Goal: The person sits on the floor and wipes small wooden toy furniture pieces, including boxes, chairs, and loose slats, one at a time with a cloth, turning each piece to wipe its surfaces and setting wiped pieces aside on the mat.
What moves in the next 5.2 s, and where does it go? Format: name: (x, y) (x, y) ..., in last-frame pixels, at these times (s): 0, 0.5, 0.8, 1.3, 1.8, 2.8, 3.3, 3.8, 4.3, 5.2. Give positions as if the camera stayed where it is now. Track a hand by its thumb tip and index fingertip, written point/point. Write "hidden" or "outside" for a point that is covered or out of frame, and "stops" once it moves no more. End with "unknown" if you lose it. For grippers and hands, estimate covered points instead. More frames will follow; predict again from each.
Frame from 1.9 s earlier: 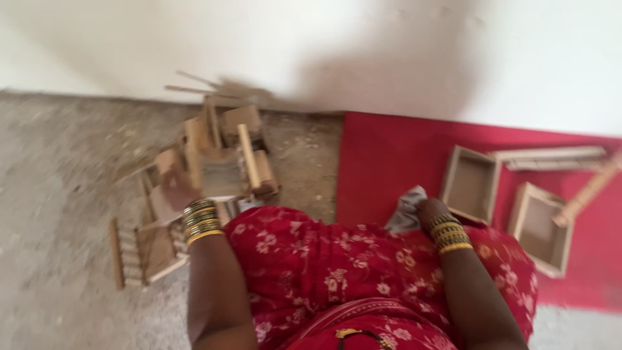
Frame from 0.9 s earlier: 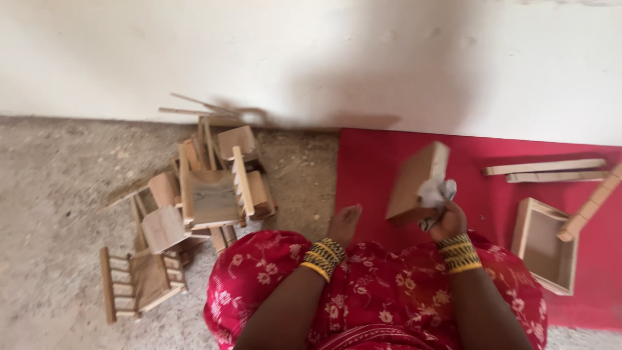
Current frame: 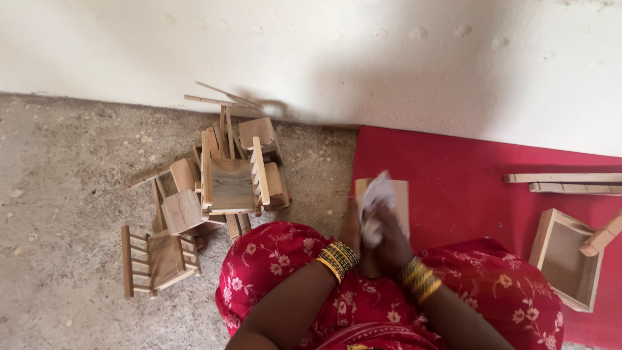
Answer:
grey wiping cloth: (375, 202) (377, 213) (397, 195) (420, 206) (411, 212) (399, 200) (401, 209) (407, 201) (392, 263) (389, 253)
larger wooden box drawer: (383, 216) (388, 209) (401, 210) (419, 223) (420, 249) (400, 230) (403, 230) (401, 231) (398, 226) (392, 226)
left hand: (349, 200)/(364, 201) (356, 196)/(383, 203) (380, 215)/(381, 222) (380, 220)/(377, 237) (387, 220)/(379, 210) (388, 213)/(372, 184) (388, 214)/(374, 185) (388, 215)/(373, 184) (384, 209)/(369, 183) (376, 207)/(359, 185)
right hand: (365, 231)/(369, 211) (368, 243)/(365, 223) (404, 213)/(402, 190) (428, 206)/(419, 214) (416, 223)/(402, 218) (396, 216)/(397, 195) (389, 230)/(388, 212) (387, 231)/(399, 198) (386, 267)/(380, 263) (388, 266)/(388, 251)

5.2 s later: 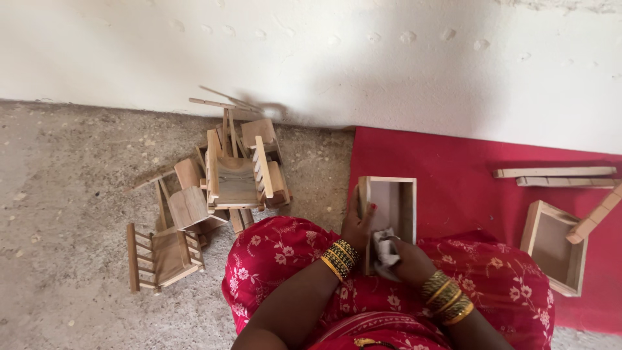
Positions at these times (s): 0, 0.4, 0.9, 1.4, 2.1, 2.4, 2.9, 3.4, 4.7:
grey wiping cloth: (386, 250) (438, 234) (422, 237) (419, 238) (434, 225) (537, 223) (566, 246) (560, 238) (394, 204)
larger wooden box drawer: (389, 222) (309, 165) (218, 156) (206, 152) (224, 171) stops
thick brown notched wooden stick: (596, 213) (596, 213) (596, 213) (596, 213) (596, 213) (596, 213) (596, 213) outside (409, 199)
left hand: (372, 204)/(356, 185) (285, 155)/(261, 153) (198, 145)/(163, 145) (188, 128)/(156, 118) (214, 153)/(192, 146) (249, 148)/(232, 143) (353, 200)/(344, 191) (354, 200)/(346, 192) (392, 249)/(395, 231)
right hand: (385, 262)/(385, 248) (438, 227)/(438, 226) (422, 232)/(422, 231) (417, 234)/(418, 234) (432, 221)/(437, 214) (529, 221)/(534, 217) (553, 241)/(567, 246) (569, 227)/(562, 241) (398, 211)/(397, 202)

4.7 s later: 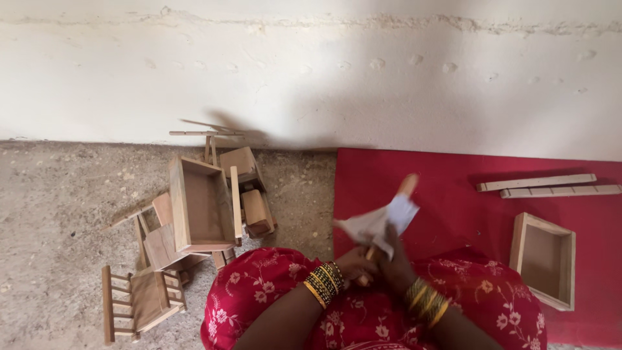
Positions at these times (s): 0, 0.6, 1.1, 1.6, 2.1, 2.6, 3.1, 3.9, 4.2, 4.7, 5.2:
grey wiping cloth: (381, 223) (395, 212) (440, 220) (407, 232) (468, 229) (448, 226) (476, 211) (516, 221) (503, 211) (394, 233) (402, 224)
smaller wooden box drawer: (542, 261) (542, 261) (542, 261) (542, 261) (542, 261) (542, 261) (542, 261) (536, 224) (449, 197) (356, 226) (378, 238)
thick brown notched wooden stick: (389, 226) (404, 212) (437, 230) (418, 217) (394, 196) (216, 172) (227, 176) (228, 186) stops
left hand: (382, 269)/(385, 249) (385, 268)/(388, 236) (383, 281)/(395, 244) (388, 267)/(387, 236) (381, 251)/(379, 218) (238, 214)/(212, 188) (230, 216)/(214, 193) (266, 197)/(260, 186) (363, 221)/(359, 214) (329, 211)/(347, 213) (352, 224)/(371, 234)
right hand: (385, 230)/(384, 221) (416, 233)/(406, 228) (428, 218)/(429, 212) (403, 231)/(395, 229) (473, 209)/(451, 212) (445, 213)/(433, 213) (463, 205)/(464, 202) (514, 219)/(518, 220) (484, 219)/(479, 216) (388, 242)/(386, 235) (404, 233)/(395, 227)

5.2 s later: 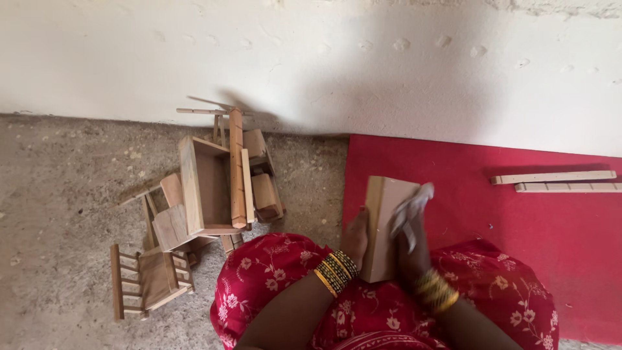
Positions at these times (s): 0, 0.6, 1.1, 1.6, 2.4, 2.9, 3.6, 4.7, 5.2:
grey wiping cloth: (411, 212) (422, 205) (435, 220) (426, 226) (414, 211) (419, 209) (403, 257) (415, 239) (410, 239)
smaller wooden box drawer: (389, 226) (400, 226) (426, 249) (390, 228) (404, 242) (406, 243) (392, 223) (307, 190) (308, 195)
left hand: (361, 211)/(379, 222) (391, 231)/(387, 238) (388, 241)/(381, 249) (372, 221)/(356, 196) (392, 237)/(381, 203) (397, 239)/(386, 201) (379, 216)/(361, 191) (317, 176)/(309, 166) outside
right hand: (413, 221)/(403, 215) (421, 213)/(421, 193) (424, 211)/(406, 216) (450, 202)/(445, 206) (412, 230)/(417, 229) (417, 229)/(424, 225) (406, 256)/(402, 266) (419, 233)/(411, 237) (412, 234)/(411, 245)

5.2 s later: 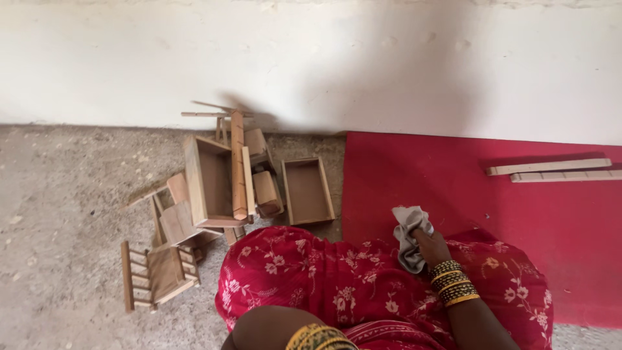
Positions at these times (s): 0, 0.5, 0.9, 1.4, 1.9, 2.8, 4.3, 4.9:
grey wiping cloth: (411, 235) (454, 213) (500, 210) (488, 200) (484, 196) (418, 228) (368, 231) (405, 217)
pale notched wooden slat: (549, 166) (549, 166) (549, 166) (549, 166) (551, 167) (475, 186) (411, 213) (357, 199)
right hand: (413, 230)/(412, 241) (459, 199)/(456, 210) (509, 209)/(519, 197) (482, 198)/(476, 179) (479, 190)/(482, 176) (410, 214)/(417, 216) (362, 223)/(362, 208) (401, 219)/(404, 208)

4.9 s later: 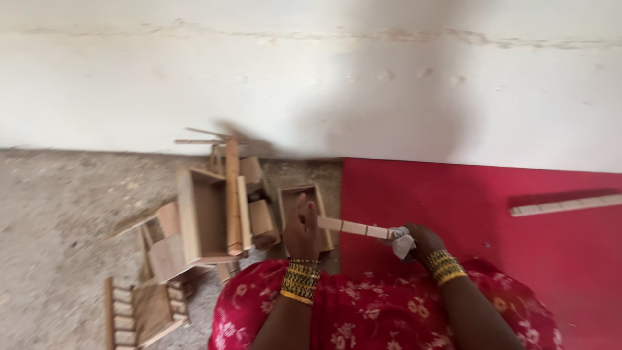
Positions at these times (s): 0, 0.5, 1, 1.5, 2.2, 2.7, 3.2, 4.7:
grey wiping cloth: (402, 242) (328, 242) (407, 224) (500, 229) (460, 230) (390, 250) (367, 248) (409, 237)
pale notched wooden slat: (356, 228) (296, 198) (287, 203) (287, 200) (293, 214) stops
pale notched wooden slat: (567, 205) (567, 205) (567, 205) (573, 208) (529, 215) (381, 236) (406, 231) (390, 243)
left hand: (309, 206)/(298, 196) (281, 204)/(272, 199) (307, 212)/(301, 218) (309, 219)/(299, 223) (330, 223)/(323, 222) (363, 241)/(368, 251) (379, 254)/(375, 252) (339, 222)/(346, 215)
right hand: (398, 244)/(401, 233) (323, 233)/(322, 236) (414, 226)/(417, 225) (503, 219)/(523, 214) (457, 231)/(462, 228) (390, 242)/(386, 234) (367, 275)/(367, 248) (413, 253)/(411, 245)

